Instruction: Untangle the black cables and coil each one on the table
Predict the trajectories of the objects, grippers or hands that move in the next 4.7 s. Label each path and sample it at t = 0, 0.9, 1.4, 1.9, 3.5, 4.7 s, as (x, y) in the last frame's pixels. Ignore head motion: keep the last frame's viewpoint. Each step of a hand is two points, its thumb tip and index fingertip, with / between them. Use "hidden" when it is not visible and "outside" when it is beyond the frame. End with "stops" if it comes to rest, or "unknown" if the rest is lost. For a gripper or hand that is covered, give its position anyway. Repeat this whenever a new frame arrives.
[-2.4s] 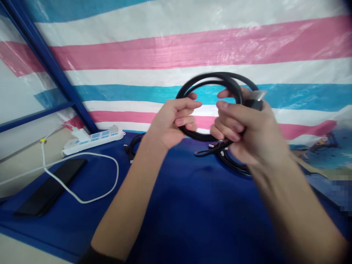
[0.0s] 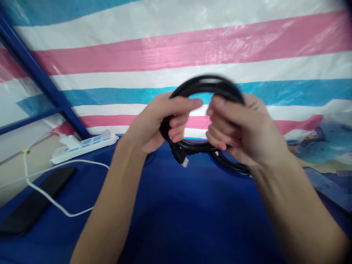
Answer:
black HDMI cable: (203, 114) (194, 137) (211, 138) (171, 73) (205, 148) (165, 139)
left hand: (202, 106)/(182, 117) (210, 97)/(193, 127) (226, 128)/(209, 134) (131, 63)/(145, 92) (218, 155)/(209, 137) (161, 139)/(164, 138)
right hand: (204, 106)/(214, 118) (201, 99)/(198, 134) (203, 134)/(213, 140) (265, 68)/(222, 79) (206, 142)/(205, 143) (167, 147)/(163, 149)

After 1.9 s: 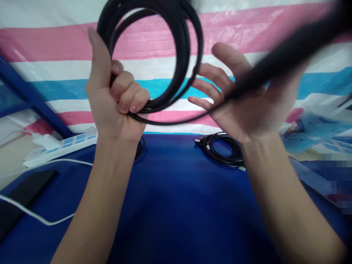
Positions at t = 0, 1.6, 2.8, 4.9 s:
black HDMI cable: (150, 55) (193, 143) (152, 135) (127, 146)
black HDMI cable: (223, 149) (223, 149) (223, 149) (247, 155)
left hand: (96, 39)/(116, 77) (205, 151)/(197, 131) (147, 135)/(151, 134) (122, 140)/(127, 139)
right hand: (257, 47)/(208, 61) (195, 137)/(194, 138) (154, 144)/(150, 146) (230, 165)/(224, 162)

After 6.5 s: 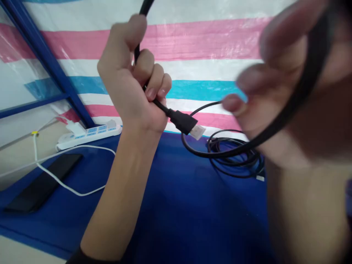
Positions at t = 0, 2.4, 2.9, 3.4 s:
black HDMI cable: (231, 143) (241, 153) (224, 130) (212, 125)
left hand: (140, 30)/(140, 51) (203, 88)/(204, 80) (205, 46)/(203, 52) (207, 78)/(221, 75)

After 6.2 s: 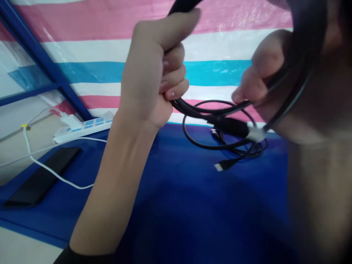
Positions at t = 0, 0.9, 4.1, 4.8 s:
black HDMI cable: (231, 88) (216, 109) (229, 42) (205, 92)
left hand: (202, 16)/(171, 38) (201, 80)/(203, 71) (180, 49)/(172, 52) (184, 84)/(179, 88)
right hand: outside/(263, 3) (211, 90)/(220, 81) unknown

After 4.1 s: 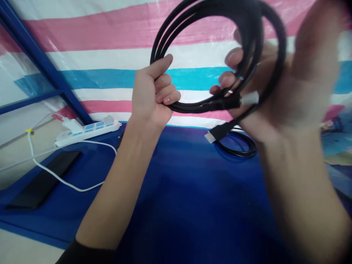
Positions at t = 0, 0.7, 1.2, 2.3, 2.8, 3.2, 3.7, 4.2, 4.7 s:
black HDMI cable: (212, 59) (198, 98) (139, 132) (138, 133) stops
black HDMI cable: (237, 144) (237, 144) (237, 144) (237, 144) (216, 146) (216, 166) (189, 205) (202, 170) (191, 174)
left hand: (172, 63)/(164, 67) (178, 91)/(174, 95) (128, 127)/(126, 124) (120, 128)/(119, 125) (109, 123)/(116, 122) (158, 156)/(165, 156) (181, 179)/(187, 174) (173, 163)/(178, 162) (176, 164)/(175, 167)
right hand: outside/(237, 33) (204, 90)/(202, 83) (138, 119)/(141, 118) (144, 127)/(146, 122) (207, 147)/(208, 140) (210, 161)/(212, 159) (190, 196)/(179, 190) (221, 155)/(218, 150) (216, 162)/(216, 160)

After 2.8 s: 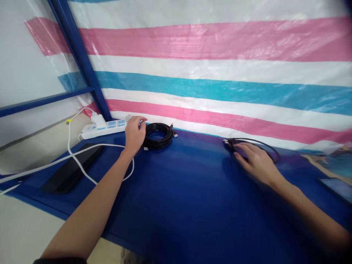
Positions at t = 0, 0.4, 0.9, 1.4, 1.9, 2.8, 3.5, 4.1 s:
black HDMI cable: (253, 152) (250, 162) (233, 175) (232, 174) (237, 175) (231, 171) stops
translucent connector cap: hidden hidden hidden (202, 158) (203, 161) (216, 187) (214, 180) (214, 184)
left hand: (143, 122)/(147, 121) (188, 156)/(195, 157) (209, 180)/(213, 177) (201, 165)/(204, 165) (205, 166)/(203, 168) (218, 188)/(210, 189) (216, 182)/(214, 180) (214, 186)/(213, 185)
right hand: (231, 153)/(231, 147) (233, 167)/(234, 166) (223, 197)/(211, 189) (247, 162)/(241, 157) (246, 168)/(243, 166) (227, 189)/(216, 182) (227, 183)/(218, 177) (226, 185)/(216, 177)

